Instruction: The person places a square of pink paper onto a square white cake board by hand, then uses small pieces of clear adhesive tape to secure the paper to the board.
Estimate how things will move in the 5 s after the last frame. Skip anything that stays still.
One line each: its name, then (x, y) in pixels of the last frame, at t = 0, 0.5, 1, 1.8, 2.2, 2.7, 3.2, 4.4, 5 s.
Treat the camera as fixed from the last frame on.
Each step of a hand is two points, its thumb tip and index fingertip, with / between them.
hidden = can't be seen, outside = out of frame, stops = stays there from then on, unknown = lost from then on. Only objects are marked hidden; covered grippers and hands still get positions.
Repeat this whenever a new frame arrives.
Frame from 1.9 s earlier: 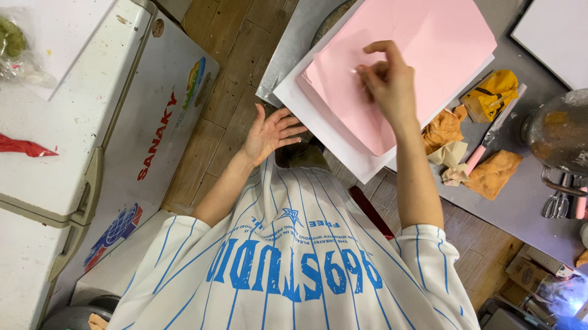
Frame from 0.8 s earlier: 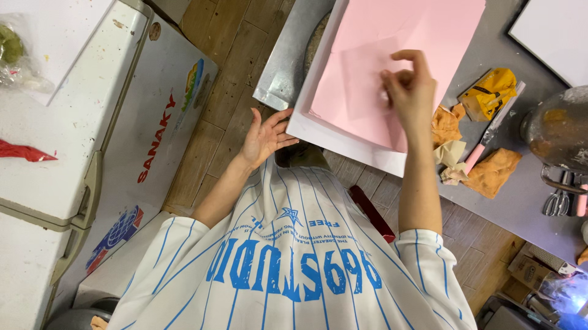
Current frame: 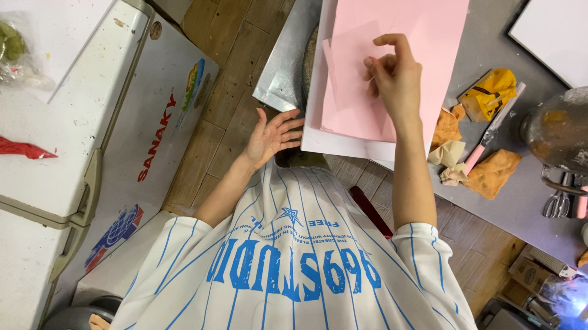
pink frosted cake on white board: (390, 57) (392, 62) (386, 61) (385, 66) (384, 63) (380, 68) stops
clear plastic scraper sheet: (354, 66) (438, 75) (347, 52) (443, 53) (341, 41) (406, 35) (346, 49) (318, 61) (452, 78)
left hand: (258, 109)/(298, 111) (261, 112)/(301, 114) (266, 109)/(304, 110) (273, 108)/(304, 107) (273, 109)/(306, 109) (272, 106)/(305, 105) (272, 108)/(303, 106) (247, 110)/(290, 101) (232, 106)/(277, 98)
right hand: (368, 57)/(375, 46) (457, 66)/(470, 57) (360, 38)/(369, 23) (472, 52)/(487, 37) (361, 24)/(368, 9) (424, 25)/(437, 11) (367, 33)/(373, 17) (334, 54)/(342, 40) (470, 74)/(484, 67)

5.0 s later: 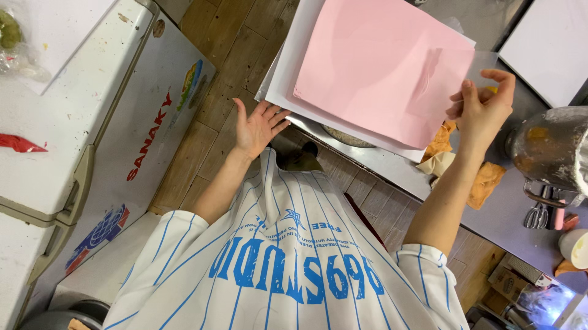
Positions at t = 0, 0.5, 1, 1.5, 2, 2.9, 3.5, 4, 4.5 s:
pink frosted cake on white board: (379, 68) (383, 65) (382, 65) (381, 63) (378, 64) (380, 65) (383, 76) (388, 84) (380, 75)
clear plastic scraper sheet: (448, 82) (331, 43) (463, 79) (327, 38) (439, 57) (370, 83) (509, 168) (504, 179) (475, 195)
left hand: (232, 100)/(277, 96) (234, 103)/(277, 98) (240, 101)/(281, 101) (245, 103)/(283, 100) (246, 103)/(283, 102) (246, 102)/(285, 103) (247, 100)/(283, 99) (253, 110)/(286, 102) (278, 132)/(297, 121)
right hand: (465, 79)/(479, 73) (344, 35)/(354, 23) (478, 73)/(493, 67) (344, 22)/(355, 9) (460, 52)/(473, 40) (386, 78)/(396, 67) (517, 184)/(536, 180) (489, 196)/(499, 190) (492, 198)/(494, 197)

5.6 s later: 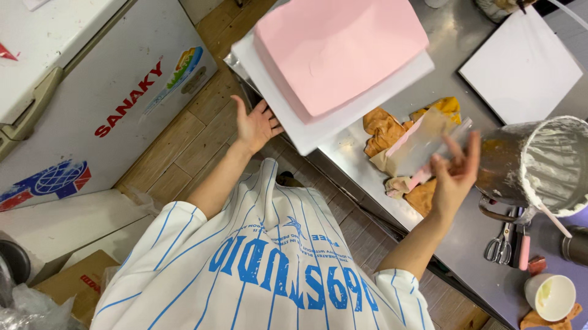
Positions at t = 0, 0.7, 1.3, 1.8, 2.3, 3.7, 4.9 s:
pink frosted cake on white board: (338, 50) outside outside outside outside (376, 72) (389, 69)
clear plastic scraper sheet: (427, 145) (337, 74) (297, 30) (384, 76) (303, 53) (459, 215) (458, 201)
left hand: (232, 97)/(270, 97) (208, 56)/(250, 77) (211, 49)/(253, 75) (213, 48)/(254, 72) (212, 46)/(253, 69) (325, 135)/(329, 131) (341, 96)/(338, 89)
right hand: (435, 157)/(471, 136) (355, 76)/(365, 66) (310, 32)/(318, 24) (396, 80)/(408, 75) (320, 58)/(327, 50) (502, 244)/(482, 232) (459, 216)/(477, 215)

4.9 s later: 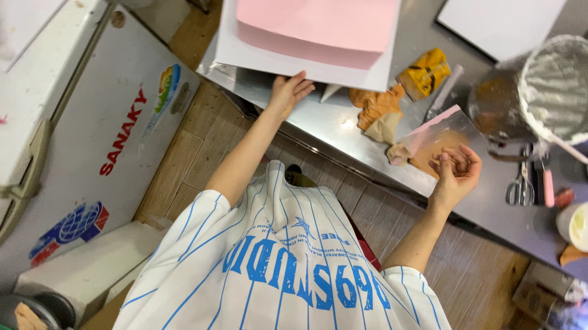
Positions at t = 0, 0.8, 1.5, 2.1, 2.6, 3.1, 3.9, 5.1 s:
pink frosted cake on white board: (314, 26) (325, 31) stops
clear plastic scraper sheet: (441, 139) (467, 192) (453, 164) (468, 178) (461, 185) (464, 188) (470, 196) (415, 182)
beige paper tissue: (383, 127) (393, 135) (396, 120) (394, 140) (382, 143) (381, 156) (349, 111) (415, 155)
left hand: (300, 73)/(298, 68) (396, 124)/(401, 117) (397, 131)/(407, 107) (396, 145)/(403, 136) (377, 152)/(386, 141) (383, 159)/(377, 147) (353, 124)/(357, 111) (409, 153)/(416, 148)
right hand: (446, 153)/(463, 147) (440, 207)/(450, 206) (416, 163)/(418, 163) (415, 174)/(418, 173) (394, 173)/(391, 176) (410, 182)/(393, 181) (470, 210)/(454, 203) (431, 194)/(416, 192)

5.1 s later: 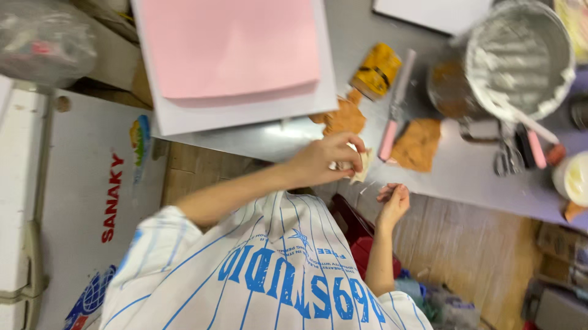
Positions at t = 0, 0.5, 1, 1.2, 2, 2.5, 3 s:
clear plastic scraper sheet: (369, 191) (334, 145) (412, 163) (447, 147) (517, 159) stops
crumpled orange cloth: (342, 116) (342, 116) (342, 116) (342, 116) (357, 118) (383, 173) (382, 146)
right hand: (404, 187)/(391, 188) (377, 159)/(366, 160) (441, 181)/(440, 183) (464, 173)/(465, 174) (368, 147)/(378, 130) (435, 163)/(444, 156) (440, 182)/(445, 178)

